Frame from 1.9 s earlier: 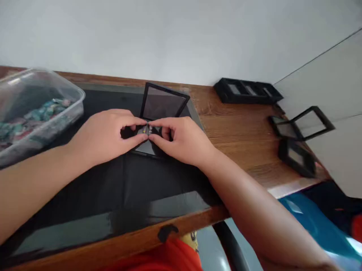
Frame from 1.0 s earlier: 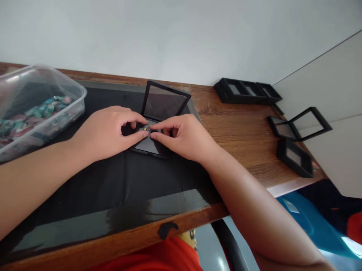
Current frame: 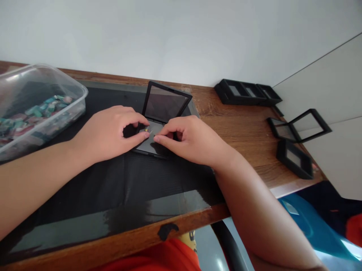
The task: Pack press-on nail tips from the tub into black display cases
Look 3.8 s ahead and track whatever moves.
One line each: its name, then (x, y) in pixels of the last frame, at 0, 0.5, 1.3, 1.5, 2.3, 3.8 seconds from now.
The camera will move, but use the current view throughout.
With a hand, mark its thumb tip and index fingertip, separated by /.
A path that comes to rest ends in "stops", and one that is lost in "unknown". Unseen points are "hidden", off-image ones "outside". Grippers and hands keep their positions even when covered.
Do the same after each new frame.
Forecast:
right hand: (155, 138)/(158, 144) (154, 138)/(149, 133) (151, 135)/(149, 132) (149, 135)/(149, 134) (155, 127)/(152, 134) (151, 141)/(151, 131)

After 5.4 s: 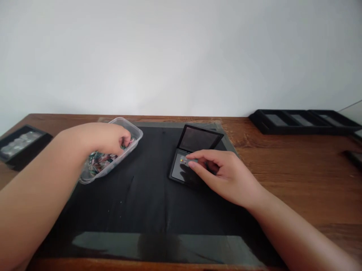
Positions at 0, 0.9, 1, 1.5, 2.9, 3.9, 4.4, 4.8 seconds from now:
blue and white nail tip: (124, 145) (154, 154) (159, 156) (187, 165) (195, 171) (192, 173) stops
left hand: (121, 149)/(122, 148) (194, 152)/(182, 154) (195, 157)/(188, 158) (189, 164)/(177, 173) (190, 173)/(189, 177) (185, 168)/(189, 175) stops
right hand: (189, 162)/(185, 162) (190, 169)/(184, 165) (191, 169)/(183, 169) (189, 182)/(185, 165) (196, 173)/(195, 173) (194, 175)/(195, 176) (189, 174)/(194, 174) (189, 174)/(195, 175)

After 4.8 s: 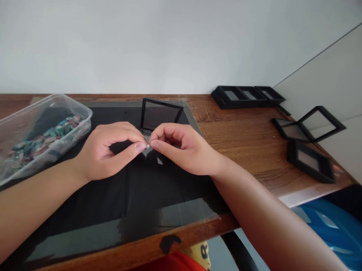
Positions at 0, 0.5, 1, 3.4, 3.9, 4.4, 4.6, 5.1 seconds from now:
blue and white nail tip: (148, 146) (151, 147) (152, 146) hidden hidden hidden hidden (154, 142)
long pink nail tip: hidden hidden hidden hidden hidden (136, 128) (144, 132) (149, 131)
left hand: (142, 143)/(145, 150) (148, 150)/(148, 149) (149, 147)/(151, 149) unknown
right hand: (143, 146)/(153, 147) (144, 144)/(153, 145) (141, 147)/(153, 144) (152, 139)/(157, 139) (152, 137)/(155, 139) (145, 143)/(150, 136) (141, 153)/(149, 142) (148, 137)/(154, 137)

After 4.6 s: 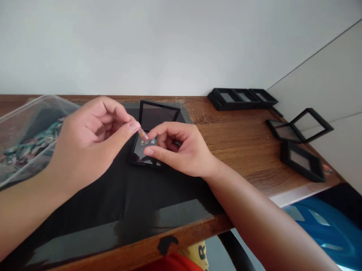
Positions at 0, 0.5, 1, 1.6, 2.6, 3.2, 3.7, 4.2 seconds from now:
long pink nail tip: (143, 134) (147, 133) (147, 133) (153, 129) (158, 143) stops
teal patterned nail tip: hidden hidden hidden hidden hidden hidden (142, 145) (151, 148)
left hand: (138, 122)/(128, 124) (143, 130)/(132, 130) (153, 143)/(140, 139) (143, 135)/(134, 129) unknown
right hand: (139, 154)/(147, 143) (146, 139)/(152, 139) (144, 144)/(141, 128) (149, 139)/(147, 126) (158, 150)/(157, 140) (156, 138)/(158, 135) (147, 155)/(149, 134) (152, 151)/(146, 144)

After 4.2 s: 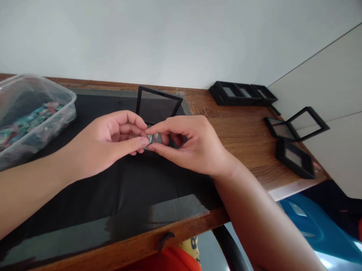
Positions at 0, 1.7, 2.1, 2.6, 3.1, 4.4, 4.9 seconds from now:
black hinged display case: (155, 123) (155, 123) (155, 123) (155, 123) (153, 128) (150, 140) (153, 131)
teal patterned nail tip: (150, 139) (161, 134) (165, 136) stops
right hand: (150, 143)/(143, 135) (156, 137)/(162, 129) (158, 114)/(163, 125) (190, 94)/(183, 101) (180, 92)/(176, 108) (170, 135)/(177, 131) (174, 117)/(177, 117)

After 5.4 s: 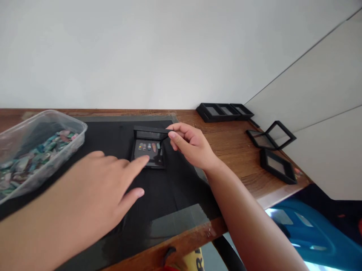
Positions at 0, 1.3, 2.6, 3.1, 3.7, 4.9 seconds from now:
left hand: (136, 185)/(138, 161) (141, 174)/(144, 152) (139, 176)/(147, 159) (135, 173)/(149, 165) unknown
right hand: (165, 131)/(166, 132) (166, 120)/(161, 130) (151, 157)/(147, 157) (155, 155)/(149, 153) (152, 156)/(148, 156) (145, 155)/(153, 161)

